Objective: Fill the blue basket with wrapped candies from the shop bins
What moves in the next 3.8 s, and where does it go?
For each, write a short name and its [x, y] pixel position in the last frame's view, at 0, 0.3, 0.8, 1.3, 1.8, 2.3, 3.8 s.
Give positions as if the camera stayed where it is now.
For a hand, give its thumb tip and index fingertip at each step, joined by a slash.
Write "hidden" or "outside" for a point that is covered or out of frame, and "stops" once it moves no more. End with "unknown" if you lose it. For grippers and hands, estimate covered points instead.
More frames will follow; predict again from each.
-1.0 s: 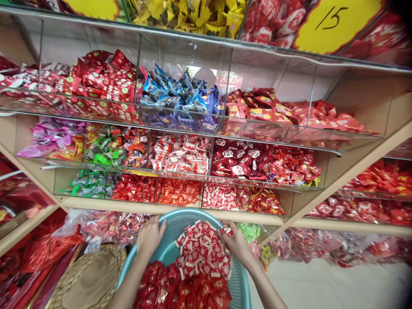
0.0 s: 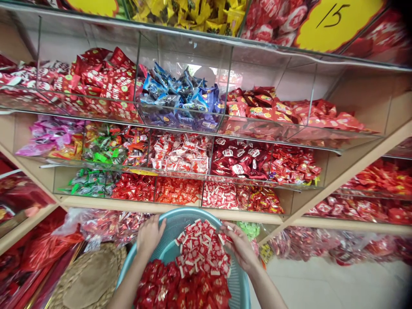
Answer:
handful of red-and-white wrapped candies: [227, 236] [230, 229] [225, 228] [223, 232] [226, 233] [237, 229] [235, 238]
right hand: [225, 229]/[225, 224] [226, 225]/[227, 220] [222, 224]/[221, 220] [221, 233]/[218, 226] [224, 232]/[222, 225] [232, 225]/[235, 223] [230, 238]/[229, 230]

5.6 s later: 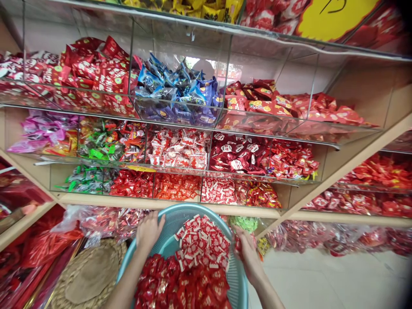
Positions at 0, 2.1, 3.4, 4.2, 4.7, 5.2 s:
blue plastic basket: [182, 264] [183, 256] stops

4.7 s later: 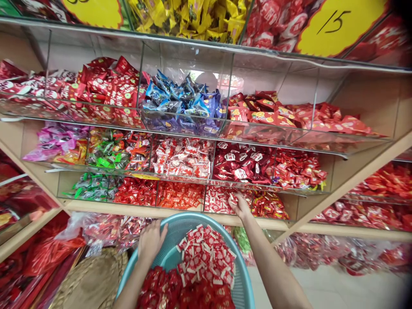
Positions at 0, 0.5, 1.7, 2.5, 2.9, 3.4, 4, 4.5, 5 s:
blue plastic basket: [186, 270] [187, 269] [185, 278] [185, 280] stops
handful of red-and-white wrapped candies: [234, 200] [231, 200] [229, 260] [233, 265] [228, 270] [223, 277] [214, 289] [210, 289] [219, 268]
right hand: [233, 194]/[238, 193] [232, 192]/[234, 193] [229, 266]/[221, 255] [233, 248]/[232, 245] [227, 256]/[226, 250] [221, 263]/[225, 263] [208, 270]/[206, 273] [208, 273]/[207, 274] [214, 261]/[215, 268]

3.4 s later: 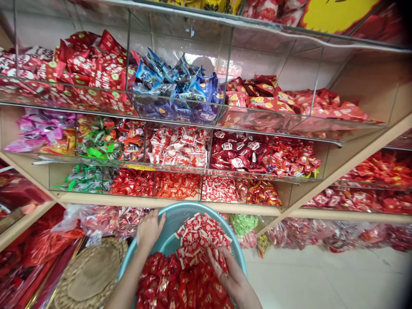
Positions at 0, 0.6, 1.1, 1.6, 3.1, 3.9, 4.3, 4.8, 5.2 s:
handful of red-and-white wrapped candies: [219, 259] [211, 270] [207, 270] [215, 251] hidden hidden hidden hidden hidden
right hand: [217, 247]/[221, 246] [205, 253]/[203, 256] [205, 256]/[204, 257] [211, 245]/[212, 251] [207, 239]/[204, 240] [213, 241]/[210, 242] [213, 239]/[211, 239] [217, 227]/[215, 224] [212, 226]/[214, 226]

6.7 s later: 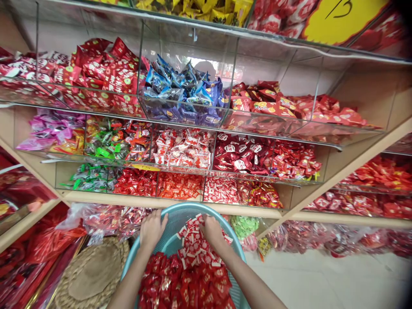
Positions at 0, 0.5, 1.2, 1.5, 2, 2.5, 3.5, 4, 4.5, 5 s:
right hand: [204, 225]/[203, 222] [202, 223]/[202, 224] [214, 222]/[216, 216] [216, 229]/[213, 224] [212, 222]/[213, 217] [223, 228]/[221, 212] [203, 221]/[203, 214] [195, 223]/[193, 219] [194, 223]/[192, 221] [216, 194]/[216, 187]

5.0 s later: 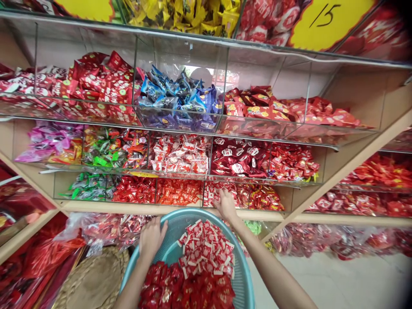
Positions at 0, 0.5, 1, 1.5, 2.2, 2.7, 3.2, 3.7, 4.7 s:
handful of red-and-white wrapped candies: hidden hidden hidden hidden [235, 193] [237, 193] [224, 207] [193, 275] hidden
right hand: [215, 199]/[216, 192] [206, 206]/[215, 189] [212, 201]/[217, 191] [213, 201]/[216, 192] [228, 189]/[233, 186] [239, 186]/[239, 187] [222, 195]/[221, 195] [191, 256]/[186, 261] [219, 238]/[216, 240]

